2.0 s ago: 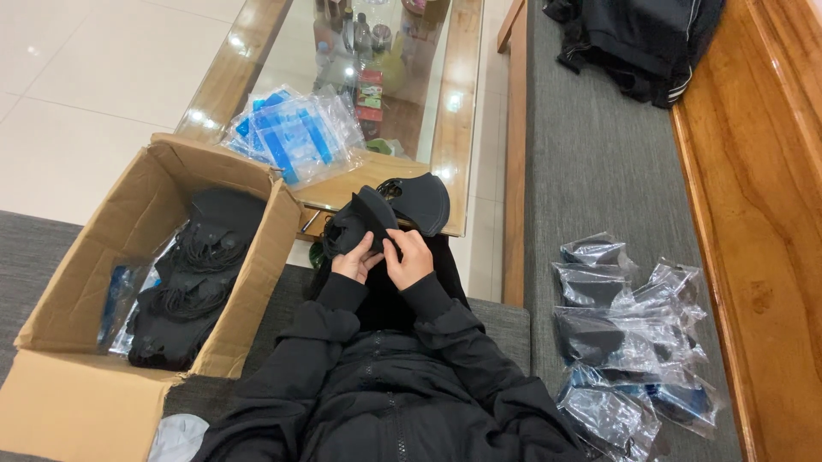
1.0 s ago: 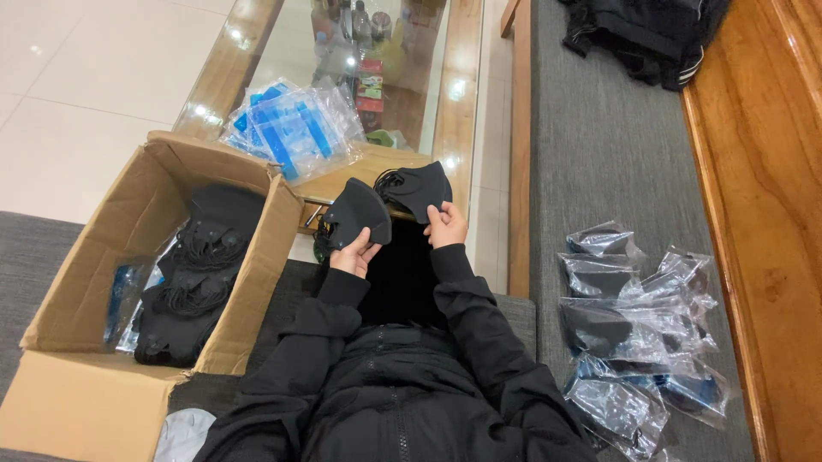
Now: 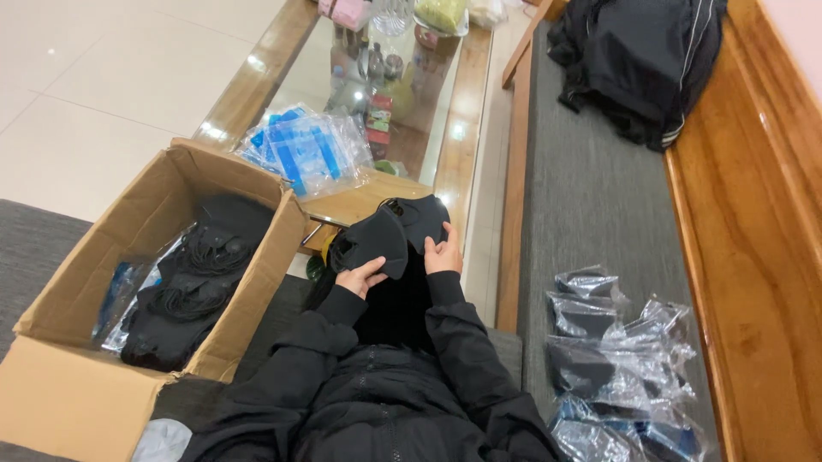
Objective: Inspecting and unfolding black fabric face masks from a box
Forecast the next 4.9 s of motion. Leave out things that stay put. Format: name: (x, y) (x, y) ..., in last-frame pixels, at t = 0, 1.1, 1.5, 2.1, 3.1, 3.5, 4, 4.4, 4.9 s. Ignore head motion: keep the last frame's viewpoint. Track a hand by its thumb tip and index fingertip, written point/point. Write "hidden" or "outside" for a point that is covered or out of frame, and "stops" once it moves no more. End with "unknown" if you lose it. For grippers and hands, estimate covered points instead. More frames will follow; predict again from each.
black fabric face mask: hidden hidden hidden hidden (376, 229) (418, 210) (417, 215) stops
right hand: (428, 239)/(445, 224) (395, 257)/(414, 232) (409, 245)/(414, 223) (400, 253)/(404, 237) (406, 239)/(403, 231) (428, 229)/(430, 227) (429, 236)/(443, 223) (424, 238)/(435, 222) (390, 257)/(404, 226)

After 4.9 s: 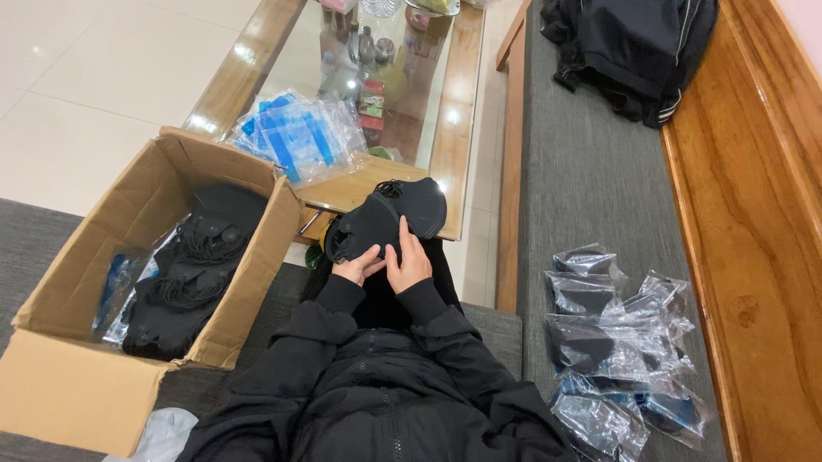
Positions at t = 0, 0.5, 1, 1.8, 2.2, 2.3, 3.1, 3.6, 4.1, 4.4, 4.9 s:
black fabric face mask: hidden (376, 222) (375, 220) (401, 192) (415, 199) stops
left hand: (384, 241)/(375, 237) (382, 240)/(373, 237) (383, 242)/(378, 244) (370, 241)/(363, 252) (370, 241)/(364, 255) (370, 242)/(362, 255) (376, 245)/(367, 255) (384, 244)/(377, 255) (377, 238)/(378, 254) (379, 241)/(375, 252) (378, 236)/(372, 247)
right hand: (389, 247)/(402, 215) (384, 249)/(386, 242) (392, 244)/(393, 236) (416, 218)/(419, 213) (428, 218)/(435, 214) (428, 219)/(437, 214) (424, 222)/(443, 205) (394, 242)/(401, 222) (389, 247)/(398, 218) (387, 248)/(397, 219) (390, 247)/(394, 231)

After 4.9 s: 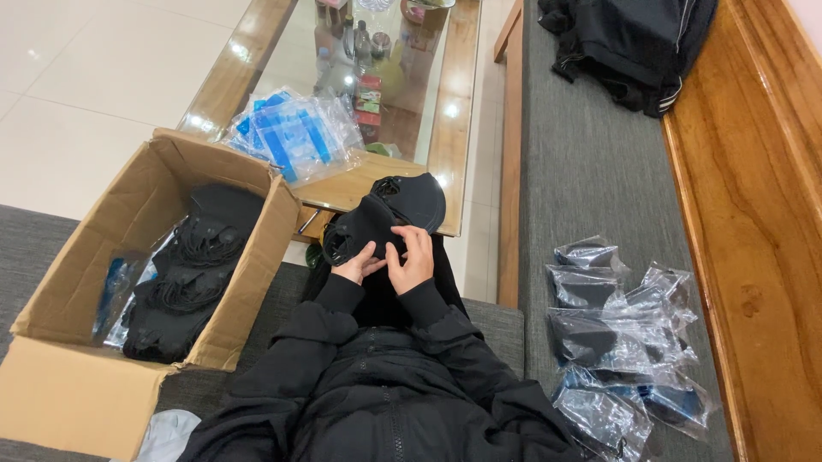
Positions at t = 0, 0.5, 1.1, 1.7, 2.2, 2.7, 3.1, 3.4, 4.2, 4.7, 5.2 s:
black fabric face mask: hidden (372, 222) (369, 221) (377, 215) (413, 197) stops
right hand: (389, 245)/(392, 229) (385, 247)/(387, 239) (386, 245)/(386, 238) (404, 221)/(406, 213) (426, 214)/(434, 209) (425, 216)/(441, 199) (405, 222)/(415, 208) (391, 235)/(398, 212) (390, 242)/(398, 216) (390, 241)/(394, 229) (390, 241)/(389, 220)

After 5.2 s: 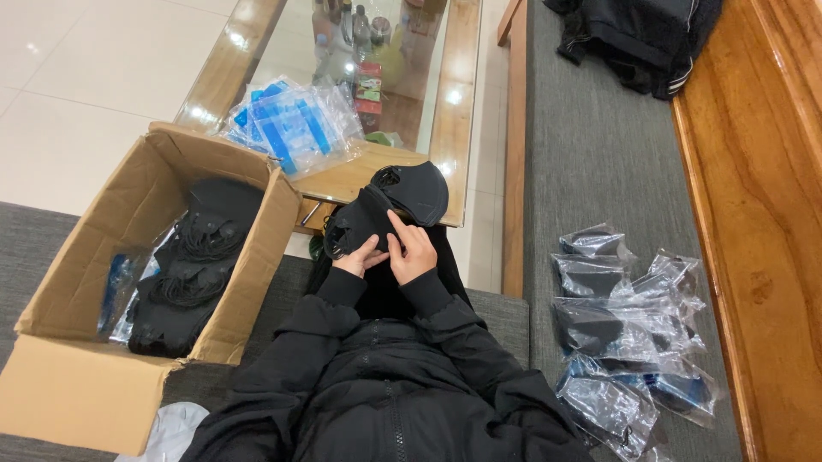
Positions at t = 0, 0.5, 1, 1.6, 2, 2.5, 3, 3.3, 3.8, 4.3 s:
stack of black face masks: (361, 223) (360, 222) (361, 225) (359, 231) (353, 231) (352, 228) (355, 220) (359, 218) (377, 221) (373, 208)
black fabric face mask: hidden hidden hidden (375, 219) (371, 215) (368, 211) (413, 185) (414, 184) (416, 180) (424, 167)
left hand: (381, 232)/(375, 243) (380, 234)/(378, 246) (375, 232)/(381, 246) (378, 232)/(384, 246) (376, 234)/(375, 247) (377, 237)/(373, 239) (369, 234)/(366, 244) (371, 234)/(367, 245) (383, 225)/(383, 233) (384, 220)/(382, 227)
right hand: (391, 233)/(390, 212) (393, 232)/(389, 211) (392, 234)/(394, 210) (391, 231)/(399, 215) (386, 236)/(390, 233) (387, 233)/(388, 225) (427, 201)/(431, 198) (426, 204)/(441, 193) (425, 202)/(432, 189) (401, 216)/(405, 194)

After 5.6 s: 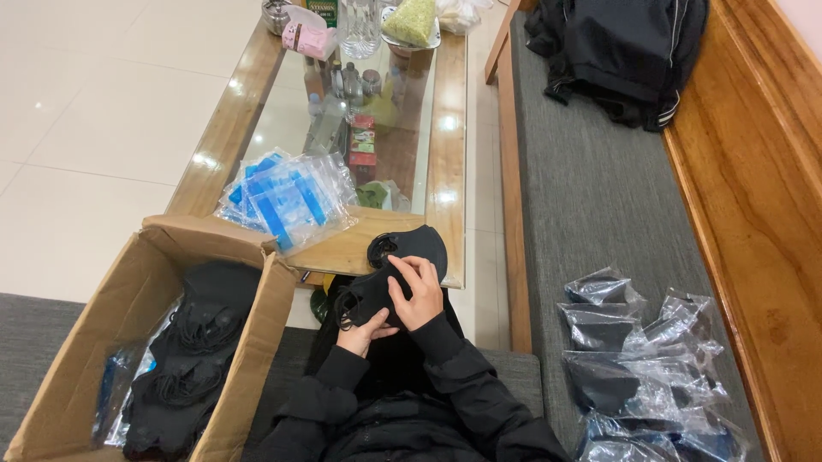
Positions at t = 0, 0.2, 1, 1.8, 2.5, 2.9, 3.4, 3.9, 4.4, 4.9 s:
stack of black face masks: (370, 295) (370, 297) (369, 301) (359, 293) (348, 294) (354, 287) (356, 285) (358, 282) (367, 283) (373, 295)
black fabric face mask: hidden hidden hidden (372, 280) (362, 276) (407, 244) stops
left hand: (392, 305)/(387, 311) (391, 306)/(386, 311) (389, 309)/(383, 317) (379, 305)/(375, 315) (376, 297)/(371, 298) (368, 302)/(368, 311) (369, 301)/(368, 311) (372, 297)/(373, 309) (373, 291)/(373, 302) (379, 304)/(379, 299)
right hand: (391, 278)/(390, 257) (391, 276)/(388, 262) (390, 273)/(386, 267) (395, 289)/(391, 279) (386, 298)/(381, 293) (424, 270)/(426, 265) (431, 270)/(440, 253) (427, 271)/(430, 251) stops

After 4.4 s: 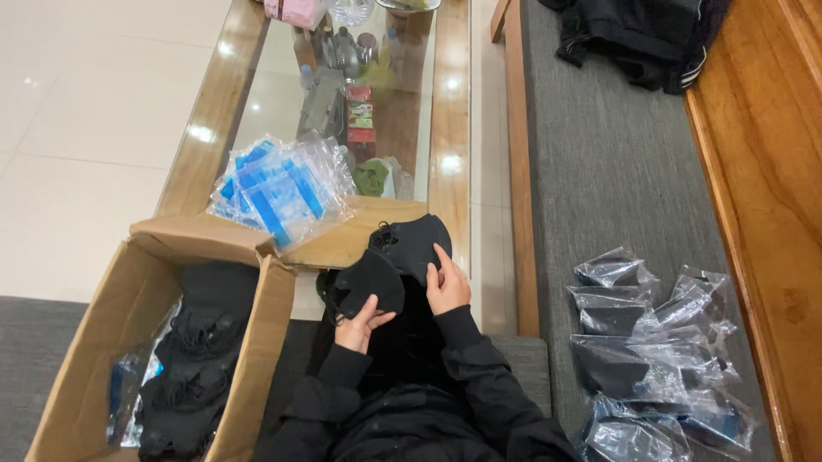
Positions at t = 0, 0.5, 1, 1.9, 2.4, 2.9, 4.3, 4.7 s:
stack of black face masks: (369, 284) (375, 295) (369, 286) (369, 305) (370, 309) (361, 313) (359, 303) (357, 302)
black fabric face mask: hidden hidden hidden hidden hidden (376, 298) (410, 251) (407, 257)
left hand: (374, 292)/(376, 303) (382, 305)/(382, 298) (378, 290)/(372, 293) (380, 314)/(377, 314) (383, 317)/(379, 315) (384, 319)/(378, 315) (369, 320)/(363, 326) (367, 321)/(361, 325)
right hand: (429, 266)/(434, 245) (430, 264)/(435, 244) (431, 265)/(436, 240) (394, 319)/(402, 288) (395, 327)/(395, 312) (396, 328)/(396, 318) (426, 270)/(440, 251) (418, 280)/(433, 260)

